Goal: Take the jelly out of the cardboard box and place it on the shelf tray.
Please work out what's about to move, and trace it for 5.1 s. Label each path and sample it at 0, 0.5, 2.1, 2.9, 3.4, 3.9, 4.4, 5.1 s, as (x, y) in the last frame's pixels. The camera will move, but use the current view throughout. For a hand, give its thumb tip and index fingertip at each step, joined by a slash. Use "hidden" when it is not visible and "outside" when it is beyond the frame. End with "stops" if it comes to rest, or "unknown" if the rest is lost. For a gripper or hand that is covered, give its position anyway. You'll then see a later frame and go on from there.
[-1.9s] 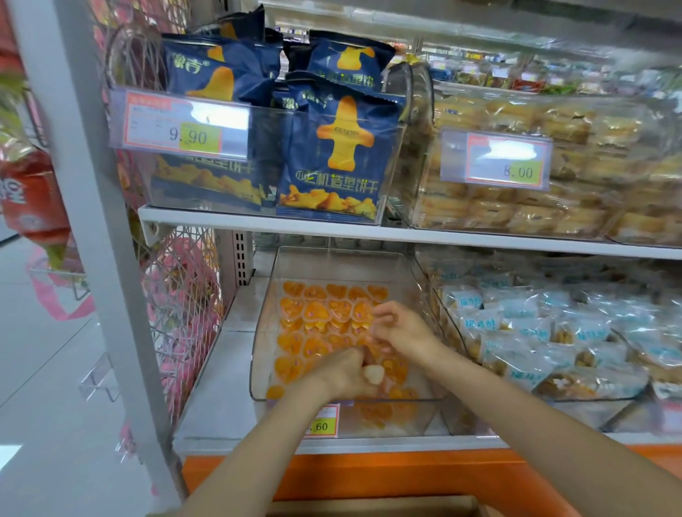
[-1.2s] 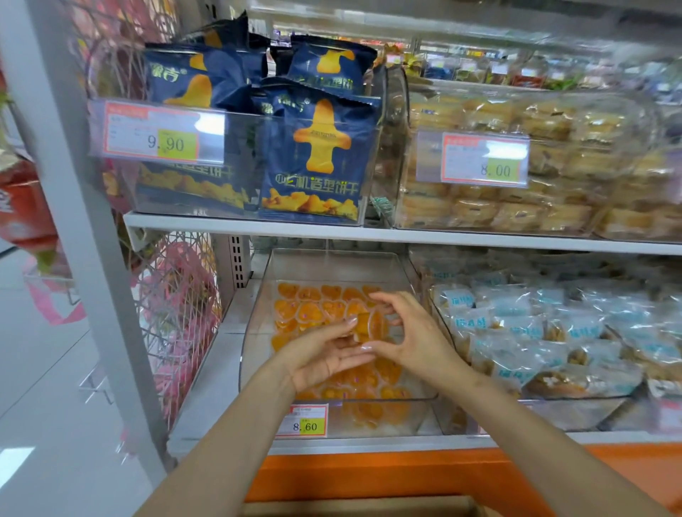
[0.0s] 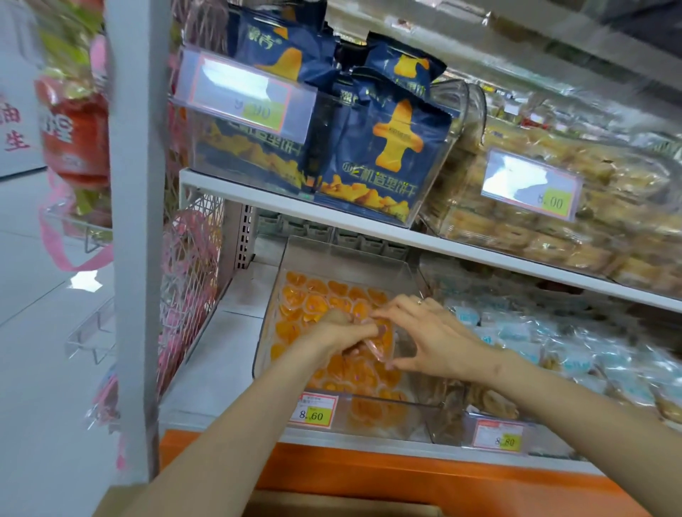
orange heart-shaped jelly cup: (380, 338) (394, 311) (386, 315) stops
orange heart-shaped jelly cup: hidden hidden hidden hidden outside (424, 397) (346, 337) (335, 339)
orange heart-shaped jelly cup: hidden hidden hidden hidden hidden (430, 486) (417, 387) (375, 347)
left hand: (380, 326)/(372, 333) (355, 325)/(348, 328) outside outside outside (428, 432)/(453, 387) (348, 359)/(353, 324) (346, 354)/(340, 326)
right hand: (379, 361)/(369, 310) (392, 328)/(386, 294) outside outside outside outside/(406, 474) (407, 406)/(415, 372) (346, 364)/(359, 327)

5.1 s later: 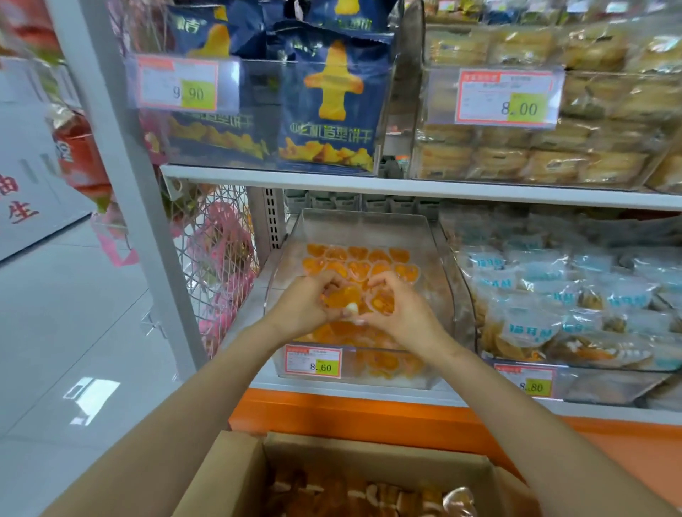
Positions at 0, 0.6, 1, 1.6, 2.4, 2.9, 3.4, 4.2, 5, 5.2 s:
orange heart-shaped jelly cup: (341, 298) (346, 308) (348, 301) (348, 293) (347, 289) (347, 289) (347, 289) (359, 278) (383, 287) (380, 286)
orange heart-shaped jelly cup: (380, 302) (383, 319) (383, 321) (403, 293) (404, 291) (410, 292) (410, 292) hidden hidden hidden
left hand: (352, 311)/(346, 286) (352, 317)/(348, 290) (358, 313)/(352, 288) (358, 300)/(350, 278) (358, 296)/(350, 277) (360, 298)/(351, 278) (361, 299)/(352, 280) (364, 296)/(352, 260) (353, 324)/(349, 286) (344, 322)/(343, 294)
right hand: (351, 320)/(364, 285) (387, 345)/(371, 304) (386, 342)/(376, 304) (401, 311)/(411, 282) (406, 300)/(407, 275) (414, 281)/(408, 274) (412, 287)/(412, 276) (365, 295)/(356, 260) (377, 301)/(377, 270) (376, 299)/(378, 269)

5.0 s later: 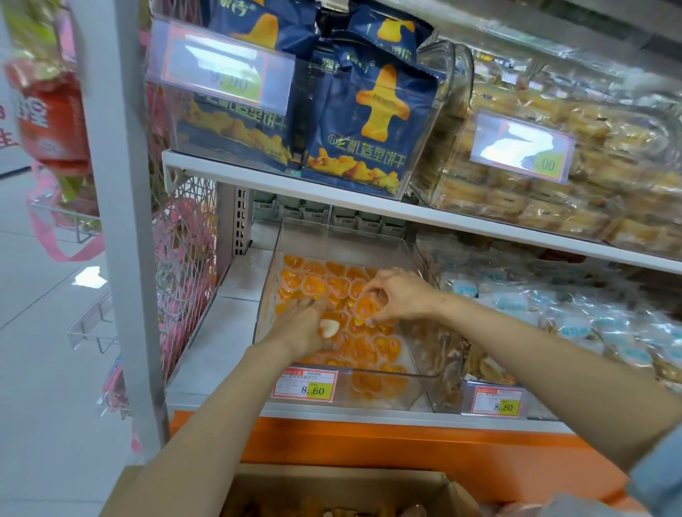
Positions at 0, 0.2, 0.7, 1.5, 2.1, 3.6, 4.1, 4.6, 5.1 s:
orange heart-shaped jelly cup: (330, 324) (327, 326) (328, 327) (351, 296) (350, 291) (342, 301) (342, 304) hidden hidden
orange heart-shaped jelly cup: hidden hidden hidden hidden hidden hidden (320, 315) (325, 299) (330, 308)
left hand: (339, 344)/(334, 304) (328, 341)/(327, 311) (330, 339)/(325, 313) (349, 286)/(354, 291) (337, 272)/(347, 294) (309, 345)/(307, 308) (332, 330)/(323, 288) (340, 318)/(330, 276) (347, 312)/(344, 294)
right hand: (363, 321)/(360, 288) (359, 318)/(360, 288) (360, 321)/(357, 293) (345, 319)/(348, 267) (349, 315)/(340, 270) (334, 318)/(337, 286) (335, 320)/(340, 288) (359, 313)/(346, 270) (369, 327)/(357, 262)

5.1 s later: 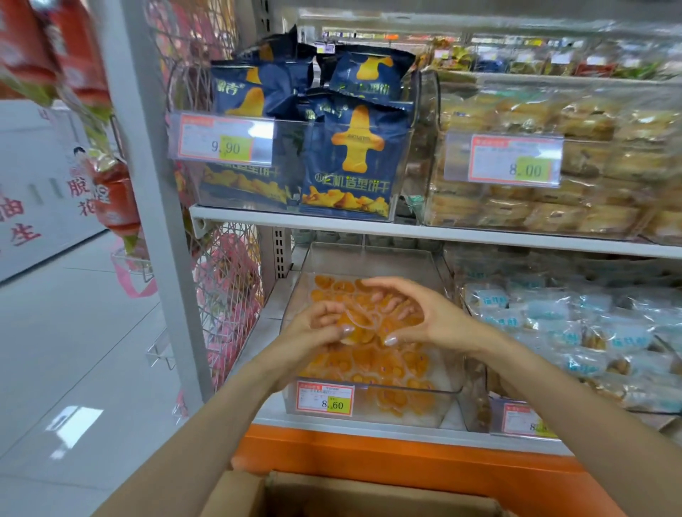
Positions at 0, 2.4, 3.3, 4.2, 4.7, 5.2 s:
orange heart-shaped jelly cup: (357, 324) (342, 323) stops
orange heart-shaped jelly cup: hidden hidden hidden outside outside (377, 409)
orange heart-shaped jelly cup: hidden hidden hidden hidden outside (415, 459)
left hand: (356, 329)/(355, 312) outside outside outside outside (394, 444)/(402, 386)
right hand: (378, 343)/(362, 282) outside outside outside outside (439, 496)/(398, 435)

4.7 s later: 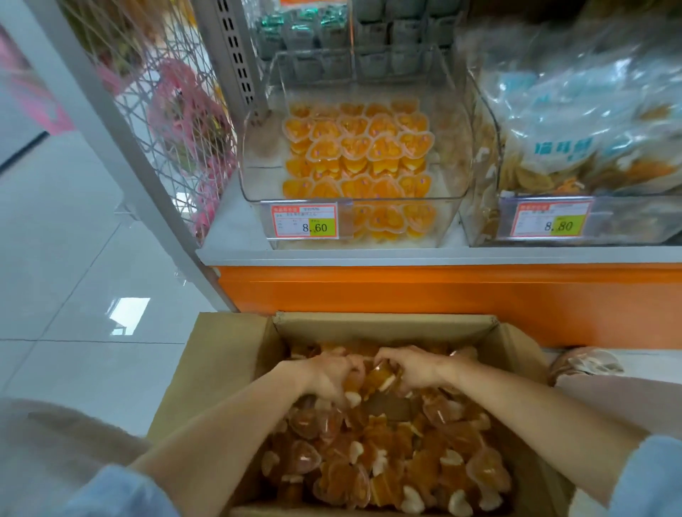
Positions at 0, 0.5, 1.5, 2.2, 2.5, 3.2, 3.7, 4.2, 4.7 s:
orange heart-shaped jelly cup: (353, 384) (358, 214) (364, 113) stops
orange heart-shaped jelly cup: (383, 376) (404, 261) (406, 156) (342, 190) (345, 161) (346, 131) (343, 130) (342, 110) (292, 139)
orange heart-shaped jelly cup: hidden (450, 261) (450, 170) (374, 184) (370, 195) stops
orange heart-shaped jelly cup: hidden (476, 288) (462, 178) (423, 198) (413, 203) stops
left hand: (353, 405)/(366, 374) (379, 243)/(389, 187) (353, 108)/(343, 75) (331, 170)/(333, 171) (336, 142)/(334, 146) (345, 155)/(332, 115) (344, 151)/(336, 115) (301, 140)/(289, 97) (255, 149)/(240, 118)
right hand: (396, 390)/(371, 365) (431, 292)/(385, 239) (409, 201)/(394, 130) (369, 209)/(342, 166) (353, 182)/(341, 132) (341, 168)/(348, 91) (320, 161)/(332, 108) (325, 143)/(338, 90) (277, 163)/(285, 127)

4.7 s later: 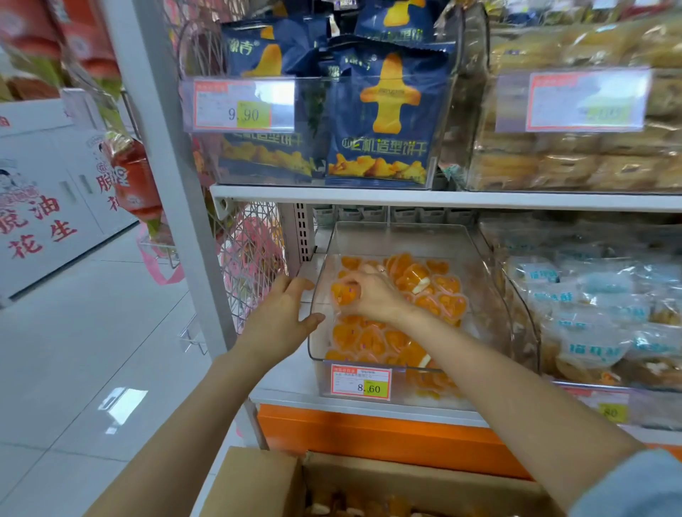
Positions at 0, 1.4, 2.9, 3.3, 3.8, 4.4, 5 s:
orange heart-shaped jelly cup: (409, 275) (409, 275) (409, 275) (409, 275) (409, 275) (414, 264) (406, 293)
orange heart-shaped jelly cup: hidden (393, 288) (343, 318) (348, 324) (348, 324) (348, 324) hidden
left hand: (322, 310)/(311, 281) (391, 308)/(383, 283) (318, 280)/(318, 266) (363, 274)/(366, 260) (405, 268)/(414, 245) (413, 282)/(417, 262) (418, 311)/(410, 275)
right hand: (332, 313)/(339, 279) (402, 311)/(395, 274) (332, 347)/(329, 292) (394, 311)/(398, 265) (461, 322)/(448, 294) (454, 314)/(443, 290) (419, 295)/(424, 285)

